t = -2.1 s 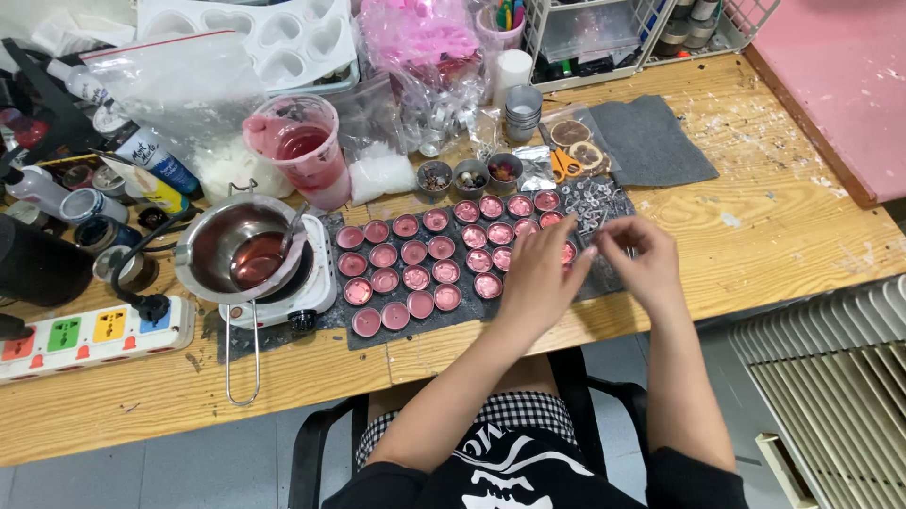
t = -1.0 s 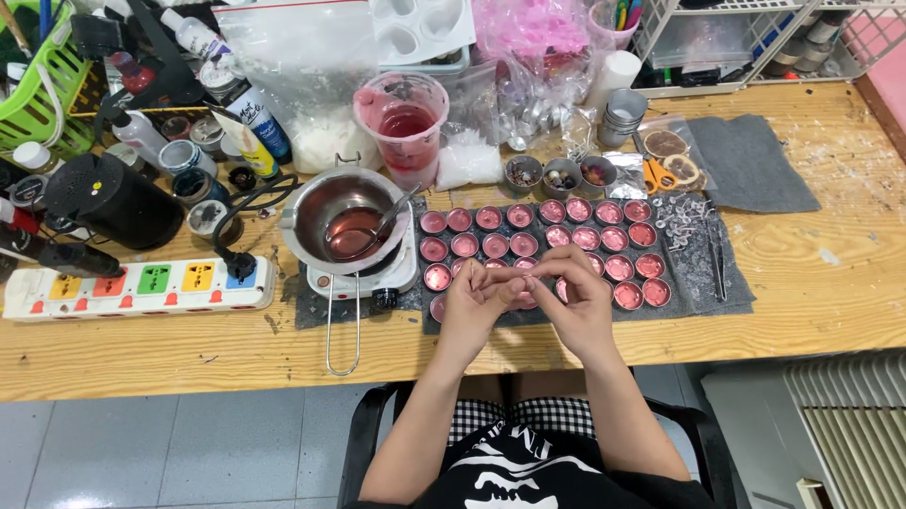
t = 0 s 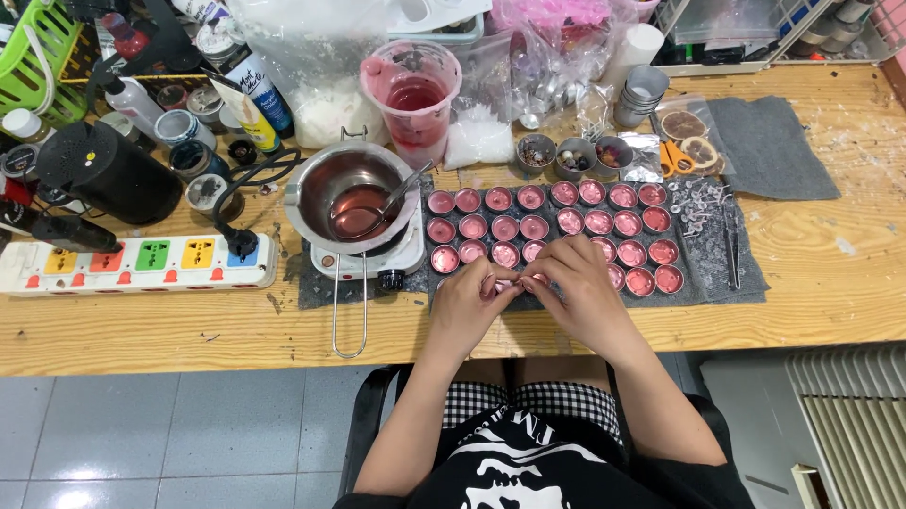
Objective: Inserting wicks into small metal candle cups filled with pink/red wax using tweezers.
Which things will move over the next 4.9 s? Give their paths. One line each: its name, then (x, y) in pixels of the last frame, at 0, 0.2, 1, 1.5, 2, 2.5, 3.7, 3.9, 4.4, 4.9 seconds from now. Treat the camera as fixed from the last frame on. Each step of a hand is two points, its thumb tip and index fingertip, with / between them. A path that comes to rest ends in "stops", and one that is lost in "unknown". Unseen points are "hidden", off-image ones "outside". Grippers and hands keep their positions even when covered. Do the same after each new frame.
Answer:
left hand: (521, 292)/(505, 279) (517, 293)/(503, 276) (509, 307)/(496, 271) (505, 305)/(493, 278) (506, 298)/(493, 276) (501, 290)/(488, 284) (536, 291)/(532, 273) (539, 293)/(535, 275) (528, 305)/(517, 266) (529, 303)/(520, 268)
right hand: (526, 284)/(528, 273) (524, 288)/(525, 275) (512, 288)/(513, 273) (516, 288)/(513, 275) (510, 287)/(512, 273) (511, 284)/(513, 270) (546, 288)/(549, 275) (546, 292)/(548, 281) (536, 288)/(537, 276) (533, 289)/(534, 275)

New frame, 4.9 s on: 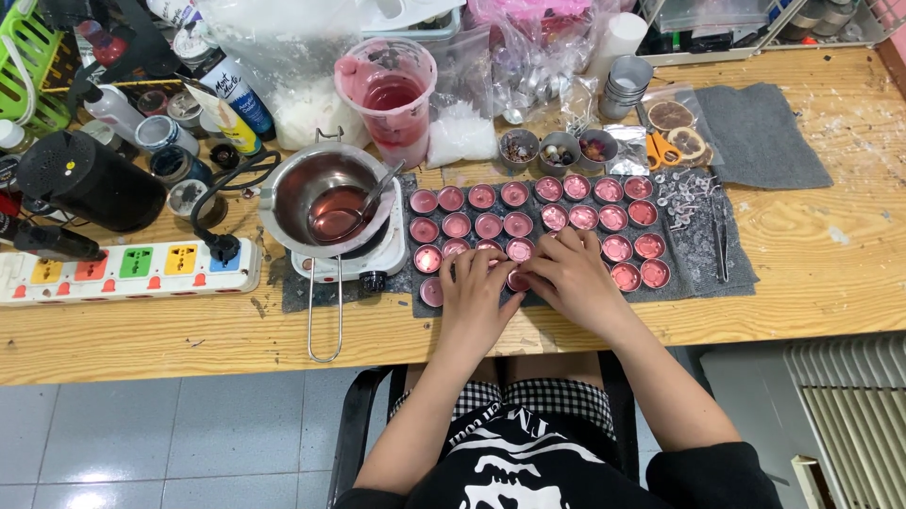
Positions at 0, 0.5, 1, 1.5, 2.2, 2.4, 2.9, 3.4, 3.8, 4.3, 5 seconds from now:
small silver metal wick piece: hidden hidden hidden hidden (706, 198) (723, 189) (587, 231) (513, 242) (493, 217) (459, 217) (456, 222)
left hand: (520, 299)/(511, 264) (521, 298)/(516, 265) (559, 289)/(552, 257) (690, 295)/(684, 253) (690, 282)/(667, 260) (698, 279)/(680, 241) (585, 246)/(583, 226) (513, 256)/(509, 240) (484, 270)/(463, 245) (518, 314)/(503, 276) (496, 290)/(464, 250)
right hand: (524, 284)/(525, 271) (527, 283)/(529, 270) (741, 213)/(749, 206) (685, 218)/(691, 214) (706, 199)/(706, 199) (729, 188)/(730, 187) (594, 236)/(593, 228) (522, 254)/(524, 242) (499, 227)/(503, 215) (457, 227)/(463, 217) (459, 230)/(461, 222)

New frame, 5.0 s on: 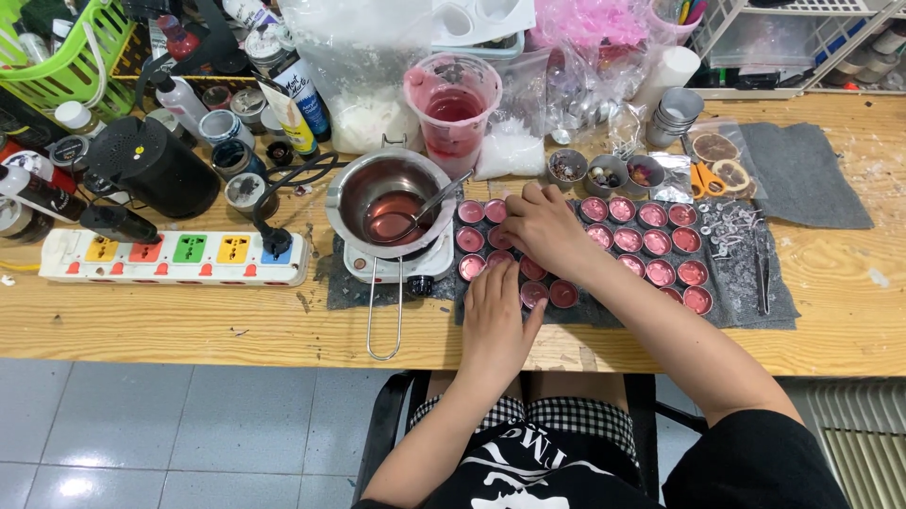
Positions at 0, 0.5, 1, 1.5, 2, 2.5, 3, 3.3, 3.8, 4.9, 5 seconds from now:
small silver metal wick piece: hidden hidden hidden hidden hidden hidden hidden hidden (713, 224) (752, 223) (720, 238)
left hand: (542, 305)/(513, 263) (515, 277)/(499, 219) (516, 269)/(503, 216) (456, 321)/(447, 272) (463, 323)/(452, 273) (478, 319)/(469, 271) (659, 319)/(664, 286) (712, 323)/(708, 297) (714, 322)/(701, 302) (750, 312)/(738, 260) (732, 283)/(709, 229)
right hand: (505, 243)/(507, 236) (589, 228)/(586, 210) (677, 237)/(678, 220) (581, 288)/(579, 272) (507, 315)/(502, 285) (512, 318)/(504, 290) (750, 259)/(758, 252) (723, 250)/(729, 237) (716, 230)/(720, 227) (754, 226)/(756, 224) (726, 241)/(729, 237)

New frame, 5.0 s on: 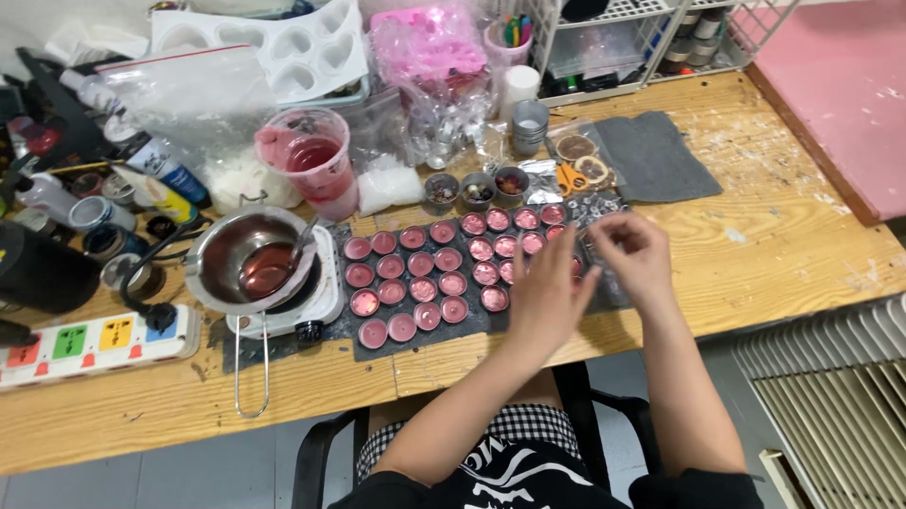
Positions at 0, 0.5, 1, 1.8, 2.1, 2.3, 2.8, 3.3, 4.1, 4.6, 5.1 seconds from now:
small silver metal wick piece: (590, 230) (454, 276) (420, 285) (414, 292) stops
left hand: (597, 271)/(569, 226) (458, 289)/(450, 271) (395, 298)/(399, 279) (401, 305)/(408, 286) (402, 304)/(407, 285) (403, 305)/(409, 284) (508, 301)/(510, 275) (610, 298)/(604, 285) (620, 305)/(604, 287) (627, 308)/(607, 275) (606, 284)/(579, 253)
right hand: (593, 233)/(595, 228) (465, 285)/(460, 271) (431, 295)/(433, 285) (423, 298)/(425, 289) (425, 299)/(425, 288) (433, 295)/(424, 277) (626, 218)/(629, 208) (597, 252)/(598, 241) (593, 239)/(598, 229) (608, 225)/(609, 217) (599, 240)/(600, 231)

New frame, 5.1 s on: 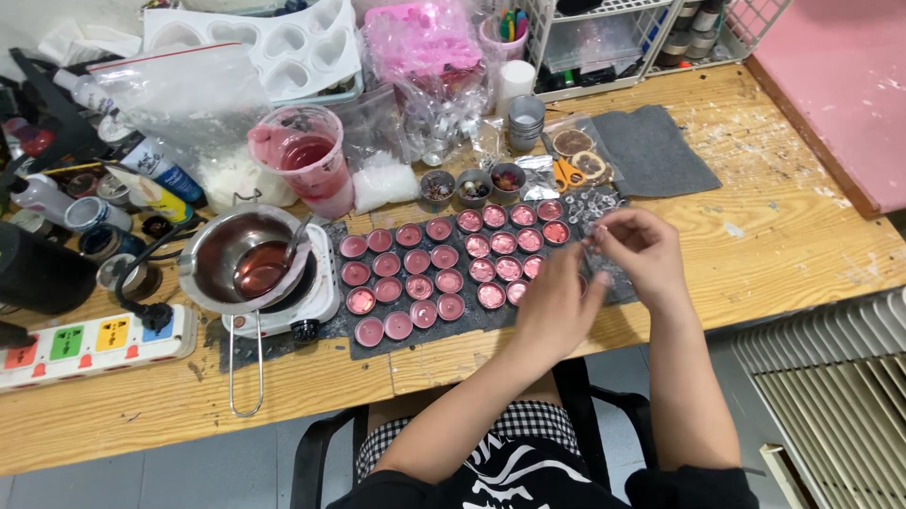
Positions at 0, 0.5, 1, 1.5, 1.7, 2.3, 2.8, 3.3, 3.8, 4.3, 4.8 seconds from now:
small silver metal wick piece: (593, 235) (465, 283) (439, 301) (437, 289) (438, 289) (436, 298) (430, 303) (421, 311) (385, 285) stops
small silver metal wick piece: hidden hidden (425, 317) (398, 310) (395, 312) (389, 316) (388, 321) (388, 330) (387, 337) stops
left hand: (606, 278)/(579, 248) (465, 278)/(475, 279) (405, 281)/(423, 300) (437, 297)/(410, 310) (433, 300)/(407, 315) (431, 304)/(401, 317) (430, 309)/(397, 323) (428, 319)/(399, 332) (397, 333)/(391, 342) stops
right hand: (599, 235)/(600, 225) (475, 293)/(472, 278) (448, 306)/(449, 290) (449, 295)/(444, 287) (447, 300)/(444, 289) (446, 303)/(444, 292) (441, 309)/(437, 293) (435, 316)/(430, 305) (391, 291)/(393, 280) stops

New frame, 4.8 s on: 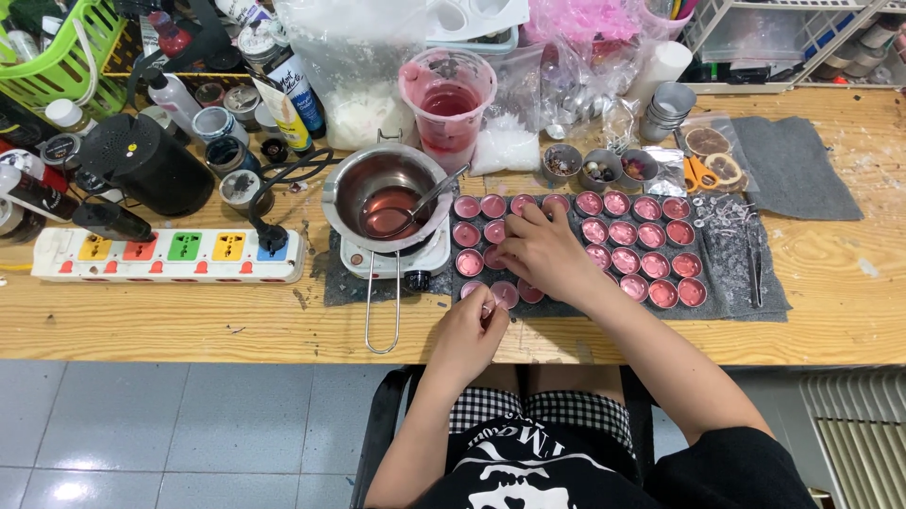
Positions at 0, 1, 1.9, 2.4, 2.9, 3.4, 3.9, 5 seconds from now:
small silver metal wick piece: (487, 311) (487, 308) (489, 308) (509, 299) (565, 265) (575, 264) (555, 260) (558, 265)
left hand: (504, 309)/(485, 314) (504, 306)/(486, 313) (505, 308)/(488, 312) (500, 282)/(521, 294) (555, 263)/(561, 262) (572, 274)/(573, 257) (542, 267)/(546, 248) (545, 275)/(552, 255)
right hand: (503, 264)/(501, 256) (502, 259)/(503, 253) (500, 264)/(501, 258) (529, 298)/(524, 278) (573, 268)/(575, 258) (588, 268)/(590, 260) (567, 272)/(570, 263) (666, 226)/(675, 213)

